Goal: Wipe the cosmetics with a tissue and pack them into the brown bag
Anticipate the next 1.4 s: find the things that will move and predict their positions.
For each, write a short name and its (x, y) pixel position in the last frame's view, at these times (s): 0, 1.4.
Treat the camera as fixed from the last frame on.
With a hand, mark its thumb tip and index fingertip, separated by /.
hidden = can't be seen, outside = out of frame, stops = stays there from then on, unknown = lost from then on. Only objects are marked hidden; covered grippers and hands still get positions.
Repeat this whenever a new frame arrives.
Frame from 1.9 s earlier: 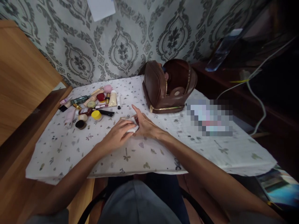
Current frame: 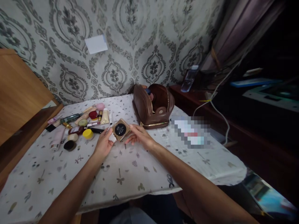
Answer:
right hand: (128, 124)/(125, 130) (155, 96)/(153, 93)

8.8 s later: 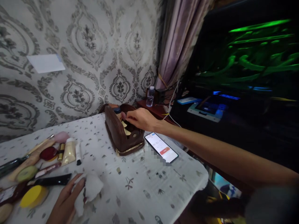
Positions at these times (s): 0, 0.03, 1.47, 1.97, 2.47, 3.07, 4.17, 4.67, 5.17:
white tissue: hidden hidden (92, 191) (91, 190) (90, 190) (81, 194) (83, 194) (82, 197) (44, 201)

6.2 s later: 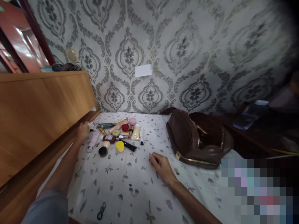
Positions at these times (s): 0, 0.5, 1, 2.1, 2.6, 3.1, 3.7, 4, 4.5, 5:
white tissue: (89, 126) (93, 127) (102, 140) (161, 154) (158, 154) (152, 160) (151, 164) (149, 165) (149, 166) (146, 156)
foundation bottle with black cap: (91, 126) hidden hidden (152, 161) (153, 161) (151, 161) (154, 159) (152, 158) (152, 158) (154, 156)
left hand: (90, 126)/(90, 124) (95, 127)/(90, 129) (115, 137)/(113, 136) (164, 157)/(162, 147) (158, 151)/(160, 152) (154, 149)/(154, 156) (156, 155)/(156, 147) (154, 151)/(152, 151) (157, 153)/(155, 152) (146, 145)/(147, 143)
right hand: (149, 154)/(154, 164) (150, 154)/(155, 165) (148, 159)/(147, 151) (150, 167)/(152, 161) (151, 167)/(153, 164) (150, 169)/(152, 162) (154, 167)/(159, 166) (154, 166)/(155, 164) (155, 165)/(155, 165) (155, 162)/(156, 157)

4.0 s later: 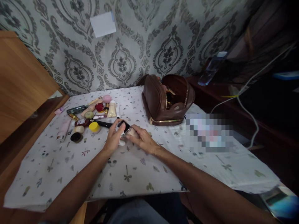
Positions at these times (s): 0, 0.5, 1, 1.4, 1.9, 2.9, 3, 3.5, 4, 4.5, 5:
white tissue: (121, 136) (121, 137) (118, 129) hidden hidden (127, 126) (123, 126) (126, 133) (128, 129) (138, 134) (136, 131)
foundation bottle with black cap: (128, 129) (129, 129) (131, 127) (132, 131) (129, 134) (134, 129) (132, 128) (135, 127) (132, 129) (137, 124) (137, 127)
left hand: (124, 122)/(124, 122) (127, 124)/(127, 123) (114, 119)/(118, 116) (128, 129)/(133, 126) (125, 126)/(128, 120) (127, 128)/(128, 115) (124, 125)/(123, 115) (127, 126)/(127, 123) (128, 129)/(133, 125) (138, 139)/(145, 135) (134, 134)/(138, 131)
right hand: (126, 136)/(128, 134) (127, 135)/(129, 134) (128, 132)/(129, 127) (130, 134)/(129, 128) (129, 138)/(129, 132) (130, 127)/(131, 127) (131, 127)/(129, 127) (134, 121)/(134, 122) (133, 124)/(133, 125) (137, 120)/(138, 123) (137, 120)/(137, 123)

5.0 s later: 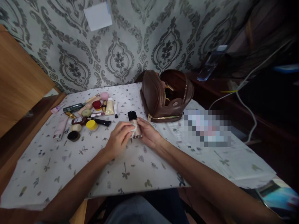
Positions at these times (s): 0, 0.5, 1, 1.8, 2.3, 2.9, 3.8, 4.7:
white tissue: (134, 128) (123, 124) (134, 132) (131, 133) (128, 137) (111, 130) (120, 138) (125, 133)
foundation bottle with black cap: (135, 124) (131, 130) (135, 125) (138, 121) (137, 122) (125, 123) (130, 129) (187, 81)
left hand: (131, 131)/(136, 128) (122, 124)/(126, 120) (131, 133)/(137, 130) (130, 130)/(132, 126) (138, 135)/(132, 125) (115, 116)/(113, 114) (124, 121)/(123, 123) (128, 120)/(128, 128)
right hand: (134, 117)/(135, 120) (128, 122)/(128, 123) (132, 118)/(133, 122) (138, 117)/(140, 116) (141, 110)/(137, 115) (128, 125)/(131, 120) (124, 133)/(126, 125) (181, 92)/(181, 83)

